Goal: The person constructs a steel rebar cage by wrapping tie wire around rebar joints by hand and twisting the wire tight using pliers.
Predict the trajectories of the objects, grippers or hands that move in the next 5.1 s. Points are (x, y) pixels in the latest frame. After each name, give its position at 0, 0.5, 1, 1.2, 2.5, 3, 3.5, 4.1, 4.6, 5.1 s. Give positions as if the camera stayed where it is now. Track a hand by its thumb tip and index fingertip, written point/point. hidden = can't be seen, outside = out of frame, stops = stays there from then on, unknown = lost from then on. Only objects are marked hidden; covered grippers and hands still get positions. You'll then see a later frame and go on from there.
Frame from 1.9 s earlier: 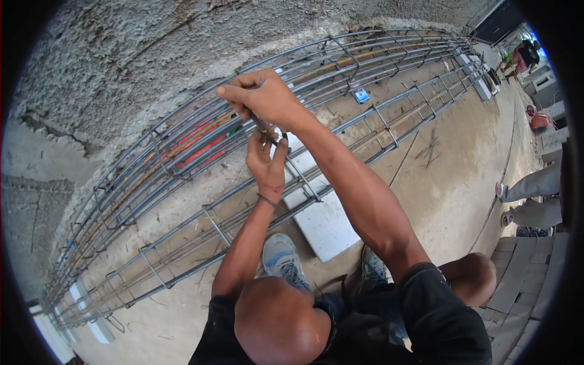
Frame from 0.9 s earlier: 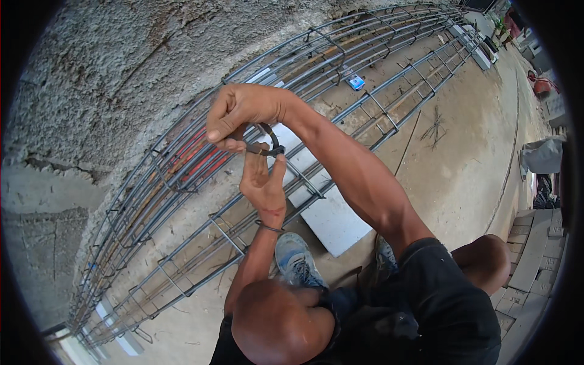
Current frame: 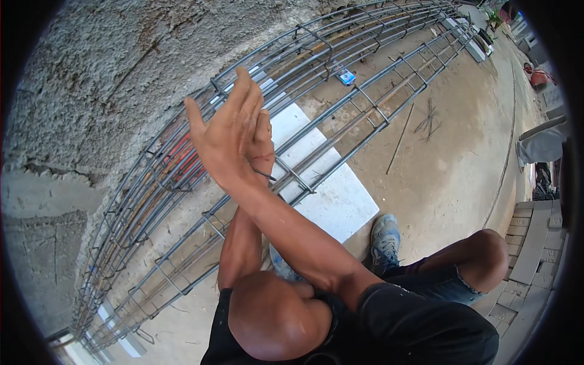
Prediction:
blue-handled tie-wire pliers: (247, 137) (246, 136) hidden hidden (246, 129) (255, 125) (264, 120) (256, 135) (242, 129) (253, 121)
left hand: (265, 115)/(266, 122) (271, 144)/(245, 132) (263, 118)/(258, 117) (254, 129)/(241, 130) (270, 133)/(250, 119) (260, 124)/(243, 115) (281, 140)/(257, 124) (285, 139)/(245, 132) (277, 129)/(257, 130) (251, 129)/(245, 125)
right hand: (194, 98)/(237, 73) (216, 145)/(216, 150) (195, 96)/(231, 68) (183, 101)/(196, 95) (233, 149)/(233, 158) (194, 113)/(243, 80) (250, 99)/(250, 119) (219, 141)/(216, 141) (209, 112)/(219, 103) (239, 49)/(230, 76)

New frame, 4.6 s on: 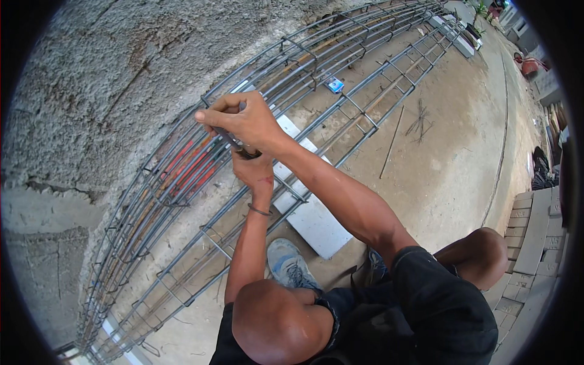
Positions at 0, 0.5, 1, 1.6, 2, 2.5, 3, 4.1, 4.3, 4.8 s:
blue-handled tie-wire pliers: (237, 142) (247, 136) (294, 101) (382, 172) (376, 210) (350, 220) stops
short piece of thin tie wire: hidden hidden (263, 156) (267, 140) (279, 157) (273, 168) (233, 165) (234, 166) (227, 179) (212, 209)
left hand: (272, 141)/(253, 143) (246, 142)/(240, 138) (273, 168)/(277, 162) (268, 150)/(264, 151) (281, 155)/(272, 163) (279, 171)/(273, 181) (240, 159)/(239, 169) (241, 160)/(242, 169) (279, 183)/(276, 187) (214, 202)/(214, 208)
right hand: (203, 129)/(213, 119) (229, 65)/(223, 91) (283, 25)/(273, 52) (373, 97)/(363, 129) (371, 148)/(364, 175) (355, 201)/(369, 207) (350, 206)/(357, 207) (354, 198)/(361, 199) (355, 198)/(362, 199) (353, 189)/(358, 191)

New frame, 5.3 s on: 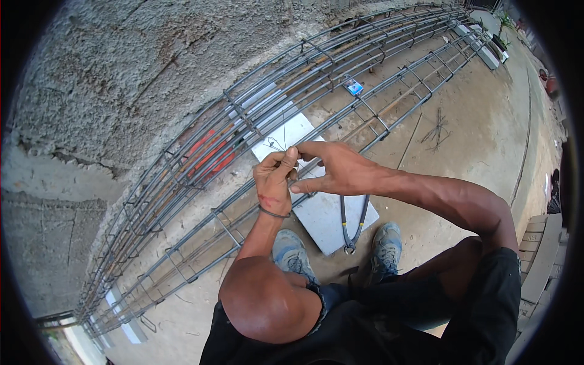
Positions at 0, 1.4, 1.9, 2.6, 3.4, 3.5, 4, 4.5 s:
short piece of thin tie wire: (281, 141) (297, 159) (294, 162) (286, 152) (298, 167) (297, 173) (309, 187) (318, 197)
left hand: (291, 149)/(296, 159) (284, 156)/(285, 150) (281, 154)/(283, 145) (289, 166)/(298, 163) (288, 156)/(287, 151) (294, 165)/(293, 158) (312, 183)/(312, 171) (324, 198)/(327, 206)
right hand: (299, 180)/(299, 153) (305, 162)/(310, 172) (305, 163)/(310, 174) (309, 157)/(308, 166) (310, 171)/(313, 166) (306, 178)/(310, 179) (324, 175)/(327, 184) (327, 194)/(332, 195)

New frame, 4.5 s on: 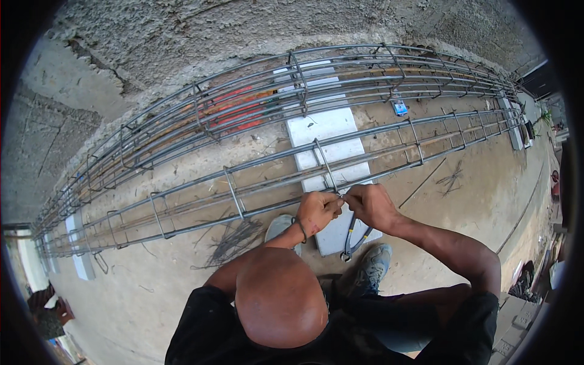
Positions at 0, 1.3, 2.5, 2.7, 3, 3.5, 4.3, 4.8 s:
short piece of thin tie wire: (341, 196) (330, 166) (328, 170) (330, 171) (330, 171) (325, 168) stops
left hand: (346, 200)/(344, 207) (322, 179)/(328, 173) (325, 173)/(322, 172) (325, 173)/(324, 170) (324, 171)/(324, 169) (323, 171)/(322, 166) (328, 165)/(325, 164) (322, 168)/(327, 168)
right hand: (353, 197)/(357, 200) (335, 165)/(334, 164) (339, 175)/(333, 167) (336, 179)/(334, 167) (334, 176)/(334, 158) (333, 177)/(331, 170) (333, 179)/(331, 174) (339, 178)/(333, 172)

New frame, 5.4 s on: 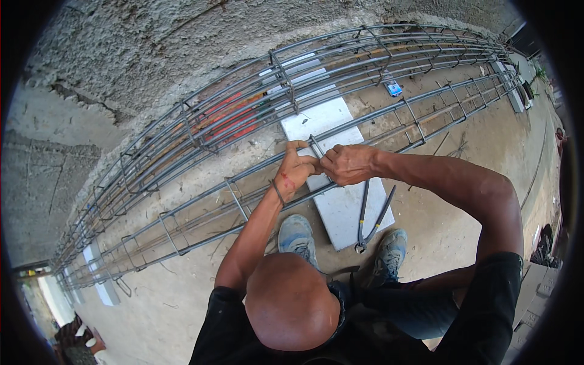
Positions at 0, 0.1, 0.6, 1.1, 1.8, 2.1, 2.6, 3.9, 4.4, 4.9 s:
blue-handled tie-wire pliers: (371, 217) (371, 217) (371, 217) (371, 217) (376, 220) (394, 195) (345, 143) (355, 134) (345, 140) (348, 113)
left hand: (313, 166)/(305, 145) (312, 165)/(305, 145) (316, 170)/(321, 162) (336, 171)/(333, 160) (330, 167)/(330, 150) (332, 168)/(327, 144) (335, 172)/(329, 153) (337, 167)/(333, 150) (363, 151)/(354, 132) (366, 138)/(359, 141)
right hand: (336, 171)/(335, 161) (339, 170)/(337, 160) (331, 160)/(336, 169) (367, 175)/(367, 163) (386, 219)/(377, 212) (412, 205)/(404, 195) (366, 139)/(337, 130) (368, 125)/(362, 118) (356, 128)/(359, 125) (373, 127)/(352, 99)

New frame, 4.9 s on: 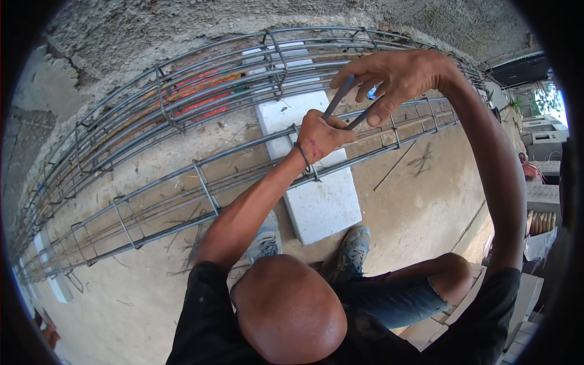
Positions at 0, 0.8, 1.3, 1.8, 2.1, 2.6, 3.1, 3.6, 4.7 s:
blue-handled tie-wire pliers: (345, 109) (313, 97) (322, 111) (308, 110) (340, 87) (333, 114) (304, 113) (315, 87) (324, 112)
left hand: (352, 136)/(343, 138) (333, 106)/(325, 118) (328, 127)/(332, 115) (289, 106)/(283, 91) (337, 127)/(323, 110) (339, 127)/(332, 132) (308, 113)/(296, 84) (317, 109)/(312, 117) (327, 119)/(332, 116)
right hand: (372, 127)/(350, 96) (314, 66)/(331, 72) (296, 67)/(311, 80) (283, 57)/(285, 70) (325, 69)/(323, 77) (321, 80)/(312, 84) (284, 59)/(284, 70) (307, 66)/(320, 72) (314, 67)/(299, 78)

